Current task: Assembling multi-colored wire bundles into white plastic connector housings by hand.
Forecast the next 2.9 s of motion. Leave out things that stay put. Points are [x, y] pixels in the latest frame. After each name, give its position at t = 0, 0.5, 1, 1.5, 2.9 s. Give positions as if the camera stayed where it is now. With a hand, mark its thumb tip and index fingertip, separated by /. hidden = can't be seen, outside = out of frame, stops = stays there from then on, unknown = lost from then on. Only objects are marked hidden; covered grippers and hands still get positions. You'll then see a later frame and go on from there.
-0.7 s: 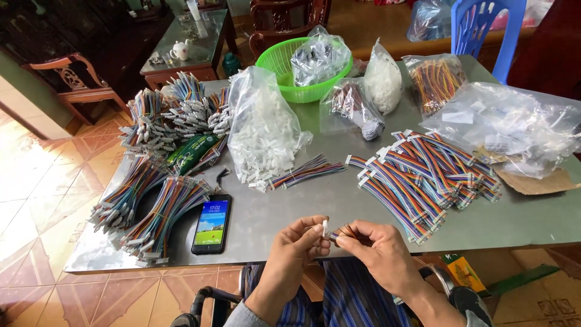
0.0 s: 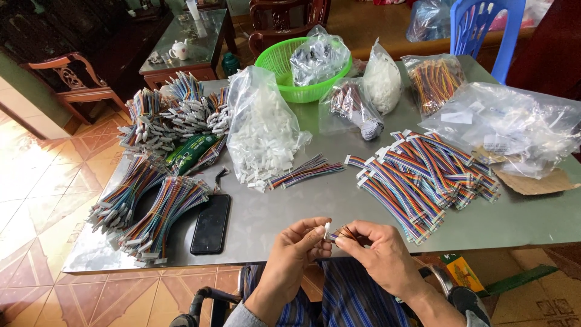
multi-colored wire bundle: [347, 234] [352, 237] [349, 247] [348, 237] [345, 238]
right hand: [340, 238]/[344, 250] [340, 242]/[363, 253] [338, 244]/[346, 253] [336, 241]/[346, 256] [337, 242]/[341, 252]

